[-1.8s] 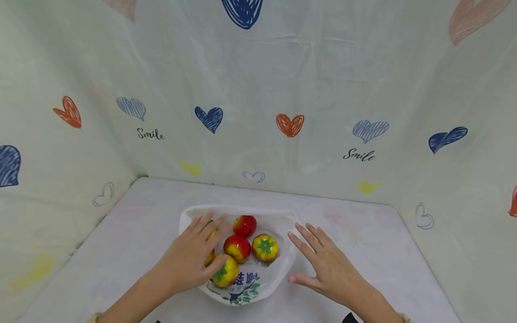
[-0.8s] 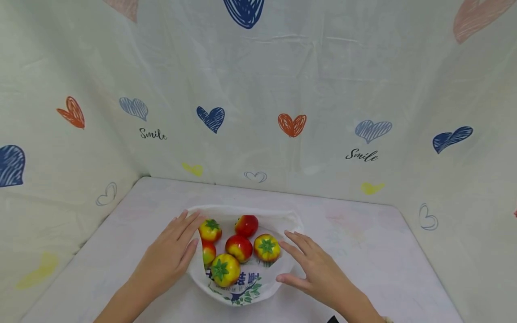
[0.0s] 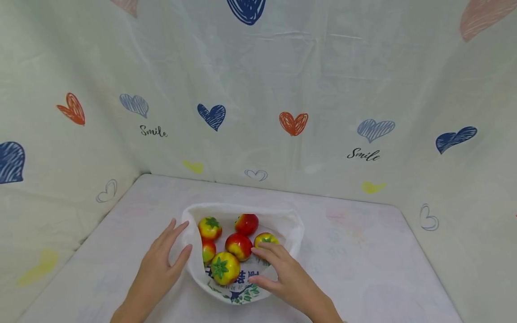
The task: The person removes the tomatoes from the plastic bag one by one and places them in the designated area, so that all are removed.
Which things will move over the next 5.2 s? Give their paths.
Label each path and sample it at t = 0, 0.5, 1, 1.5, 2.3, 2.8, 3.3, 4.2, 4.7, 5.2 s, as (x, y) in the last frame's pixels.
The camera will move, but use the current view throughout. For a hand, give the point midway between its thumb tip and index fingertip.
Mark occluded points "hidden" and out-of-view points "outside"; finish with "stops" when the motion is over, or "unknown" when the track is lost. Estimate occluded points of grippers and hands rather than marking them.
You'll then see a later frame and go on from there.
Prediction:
red and yellow tomato: (225, 268) (225, 268) (225, 268) (224, 268) (217, 272) (217, 272) (219, 271) (237, 260) (252, 258) (269, 251)
left hand: (186, 236) (189, 240) (186, 246) (183, 250) (179, 253) stops
right hand: (246, 268) (232, 272) (224, 276) (219, 276) (211, 278) (211, 278) (212, 278) (229, 265) (246, 263) (265, 259)

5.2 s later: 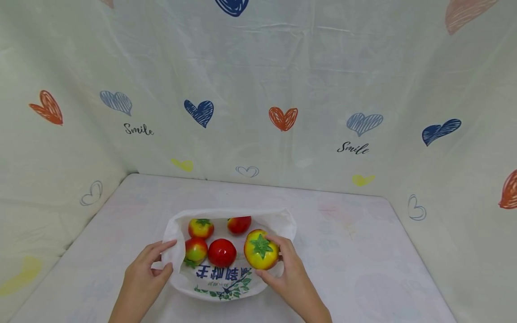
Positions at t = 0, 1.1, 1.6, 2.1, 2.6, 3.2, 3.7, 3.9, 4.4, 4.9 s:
red and yellow tomato: (262, 249) (288, 244) (306, 236) (316, 236) stops
right hand: (257, 257) (287, 248) (305, 241) (316, 241) (317, 241) (318, 241) (320, 241) (320, 241) (321, 241) (325, 245)

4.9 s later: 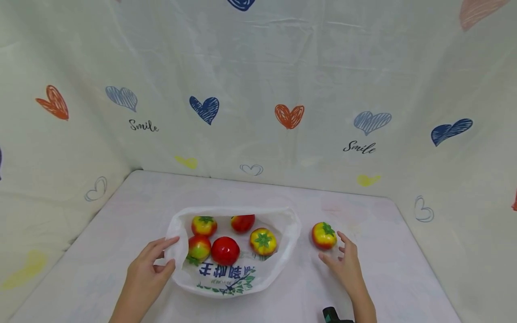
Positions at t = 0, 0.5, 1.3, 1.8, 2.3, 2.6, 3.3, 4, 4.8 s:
right hand: (329, 245) (320, 243) (281, 249) (266, 246) (256, 247) (254, 246) (258, 248) (256, 244) (254, 242)

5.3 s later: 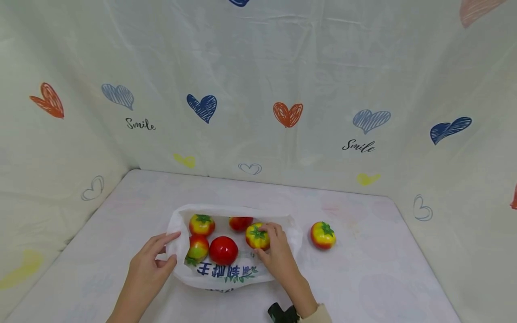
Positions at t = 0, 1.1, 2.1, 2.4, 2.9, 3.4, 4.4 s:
red and yellow tomato: (258, 237) (277, 237) (302, 237) (308, 239) (321, 240) (337, 239) (355, 247)
right hand: (254, 243) (273, 244) (300, 246) (305, 247) (319, 247) (335, 244) (355, 250)

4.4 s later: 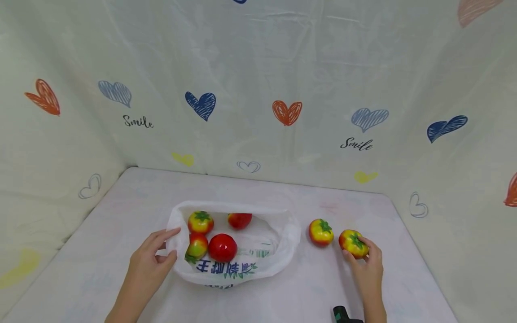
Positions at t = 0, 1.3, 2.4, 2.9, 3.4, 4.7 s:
right hand: (353, 247) (349, 245) (344, 243) (323, 246) (295, 252) (236, 252)

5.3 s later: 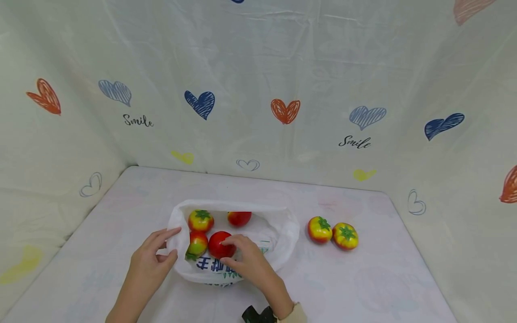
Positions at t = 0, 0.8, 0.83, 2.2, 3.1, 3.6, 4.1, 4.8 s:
red and yellow tomato: (221, 245) (221, 245) (221, 245) (224, 245) (228, 245) (225, 250) (224, 251) (234, 246)
right hand: (216, 255) (213, 254) (213, 253) (219, 248) (227, 242) (219, 248) (218, 253) (227, 247)

